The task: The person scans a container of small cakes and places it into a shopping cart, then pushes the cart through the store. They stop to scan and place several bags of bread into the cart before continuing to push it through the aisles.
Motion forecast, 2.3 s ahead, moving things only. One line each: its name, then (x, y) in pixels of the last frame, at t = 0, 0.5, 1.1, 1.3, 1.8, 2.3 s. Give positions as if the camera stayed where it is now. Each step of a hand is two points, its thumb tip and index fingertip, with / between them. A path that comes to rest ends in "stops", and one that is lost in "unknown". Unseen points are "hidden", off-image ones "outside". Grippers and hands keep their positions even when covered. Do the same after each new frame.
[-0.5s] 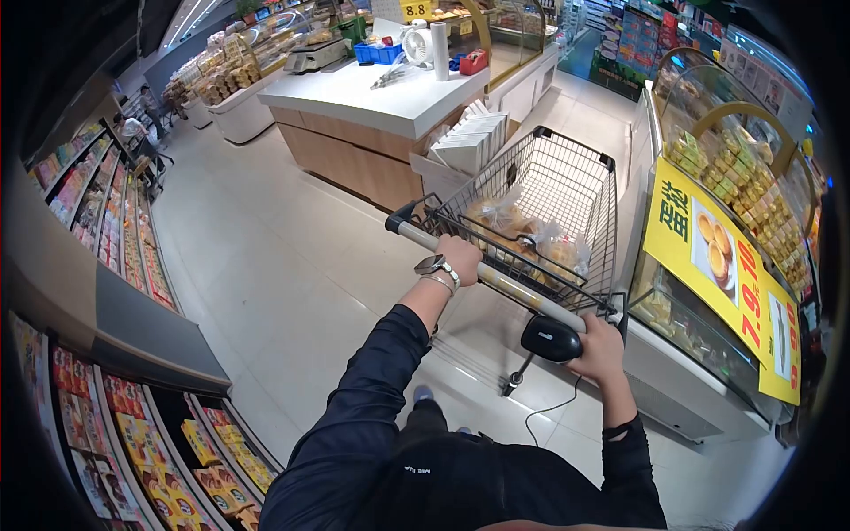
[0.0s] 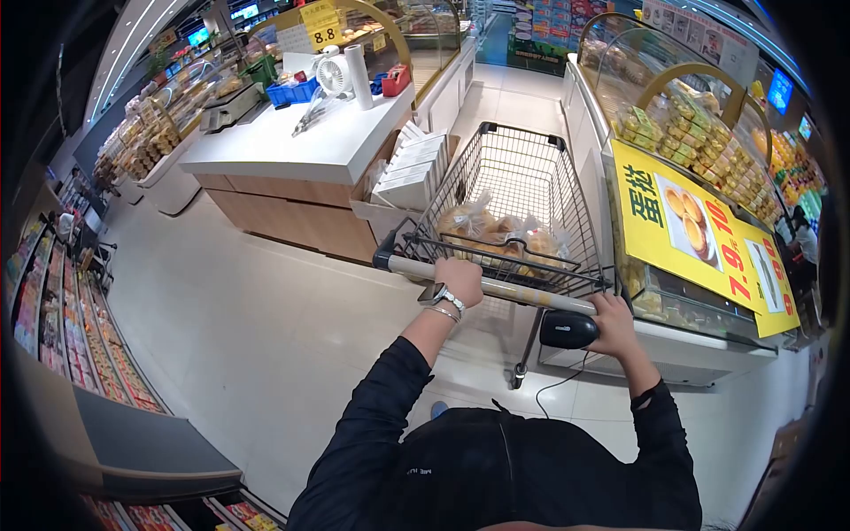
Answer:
metal shopping cart: (511, 219) (497, 178) (523, 126) (526, 113) (520, 87) (518, 71)
black barcode scanner: (568, 329) (570, 268) (578, 194) (576, 172) (570, 131) (562, 107)
left hand: (469, 287)/(470, 284) (483, 231)/(483, 231) (506, 169)/(502, 169) (509, 154)/(508, 155) (515, 114)/(513, 117) (518, 91)/(516, 93)
right hand: (581, 341)/(584, 323) (583, 281)/(582, 262) (591, 202)/(589, 189) (588, 180)/(586, 169) (579, 136)/(575, 126) (570, 110)/(566, 102)

